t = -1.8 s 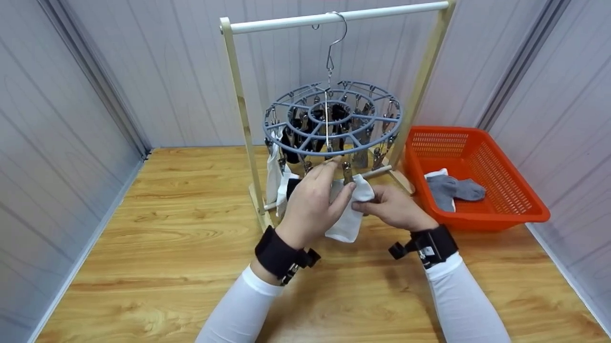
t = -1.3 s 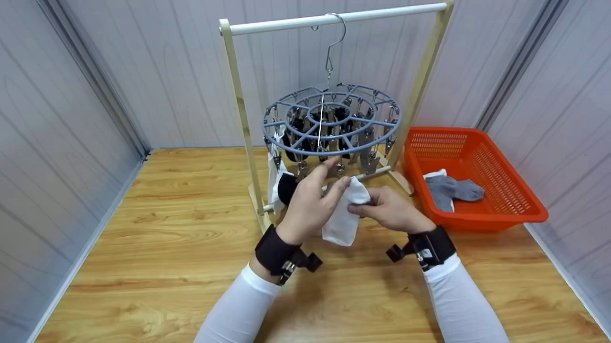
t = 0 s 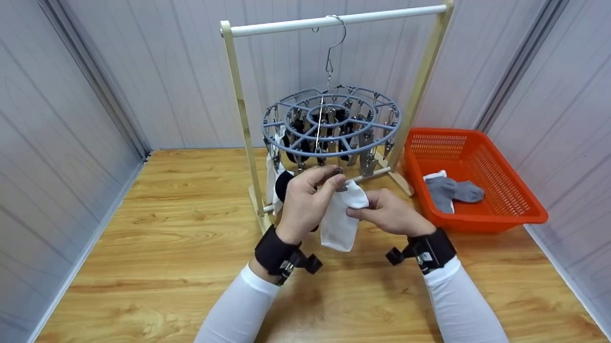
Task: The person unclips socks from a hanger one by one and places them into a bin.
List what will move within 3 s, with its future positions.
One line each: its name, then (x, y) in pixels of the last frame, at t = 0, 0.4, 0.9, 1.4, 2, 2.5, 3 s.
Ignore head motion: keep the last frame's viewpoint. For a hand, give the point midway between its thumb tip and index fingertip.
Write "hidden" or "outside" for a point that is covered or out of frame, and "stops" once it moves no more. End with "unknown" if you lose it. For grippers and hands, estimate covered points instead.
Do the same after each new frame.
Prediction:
white sock: (342, 215) (343, 216) (347, 218) (357, 215) (369, 209) (378, 206) (398, 195)
left hand: (340, 171) (340, 171) (340, 171) (337, 170) (334, 166) (316, 153) (309, 149)
right hand: (345, 211) (345, 211) (347, 212) (358, 211) (368, 202) (376, 199) (398, 187)

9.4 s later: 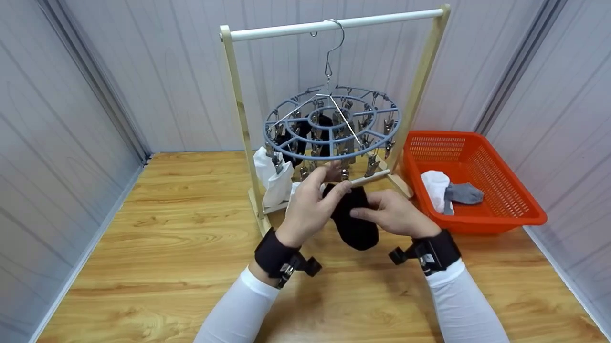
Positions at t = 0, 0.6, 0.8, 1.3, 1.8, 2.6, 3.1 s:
black sock: (353, 218) (353, 221) (351, 221) (351, 221) (353, 223) (372, 211) (377, 207)
left hand: (342, 169) (341, 174) (340, 175) (336, 174) (336, 175) (336, 174) (330, 168)
right hand: (348, 212) (345, 214) (344, 214) (344, 215) (346, 215) (371, 206) (374, 202)

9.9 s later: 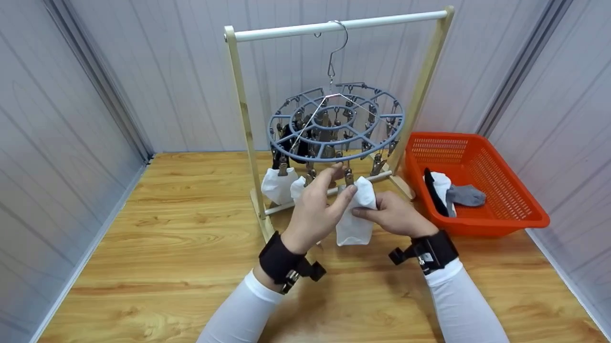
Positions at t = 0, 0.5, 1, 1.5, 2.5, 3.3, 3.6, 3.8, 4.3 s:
white sock: (355, 213) (350, 216) (350, 216) (352, 219) (358, 216) (365, 213) (370, 209) (372, 207) (380, 203)
left hand: (346, 174) (343, 171) (342, 173) (343, 176) (339, 173) (336, 169) (332, 167) (322, 161) (316, 154)
right hand: (349, 211) (347, 213) (346, 214) (346, 213) (353, 212) (361, 209) (365, 205) (367, 204) (374, 199)

